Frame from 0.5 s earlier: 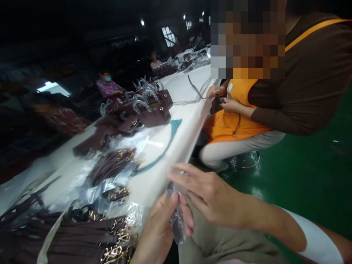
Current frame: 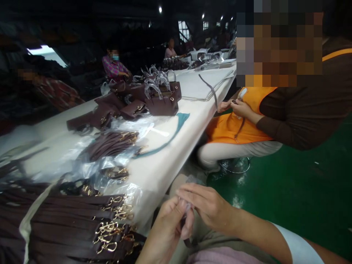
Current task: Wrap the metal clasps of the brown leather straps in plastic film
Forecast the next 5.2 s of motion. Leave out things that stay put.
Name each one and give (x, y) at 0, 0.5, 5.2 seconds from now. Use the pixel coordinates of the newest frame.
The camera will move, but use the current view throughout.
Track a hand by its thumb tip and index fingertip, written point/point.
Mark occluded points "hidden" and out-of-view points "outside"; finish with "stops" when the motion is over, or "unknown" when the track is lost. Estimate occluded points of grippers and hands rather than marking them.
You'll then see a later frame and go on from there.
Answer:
brown leather strap with gold clasps: (186, 213) (157, 205) hidden
left hand: (186, 197)/(192, 211) (154, 235)/(161, 222) unknown
right hand: (193, 201)/(178, 192) (190, 202)/(188, 208) unknown

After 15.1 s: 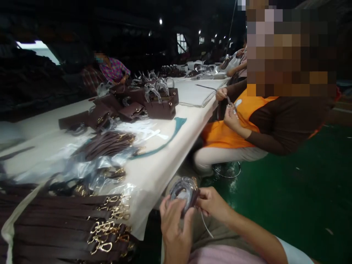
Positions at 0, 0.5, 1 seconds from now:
brown leather strap with gold clasps: (185, 194) (187, 197) (188, 200)
clear plastic film: (184, 186) (187, 190) (189, 194)

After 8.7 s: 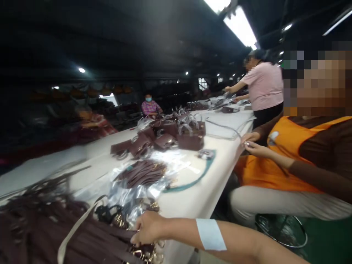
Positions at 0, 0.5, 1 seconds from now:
brown leather strap with gold clasps: (118, 236) (188, 223) (196, 227)
right hand: (134, 247)/(139, 239) (229, 235)/(216, 243) (244, 240)/(233, 236)

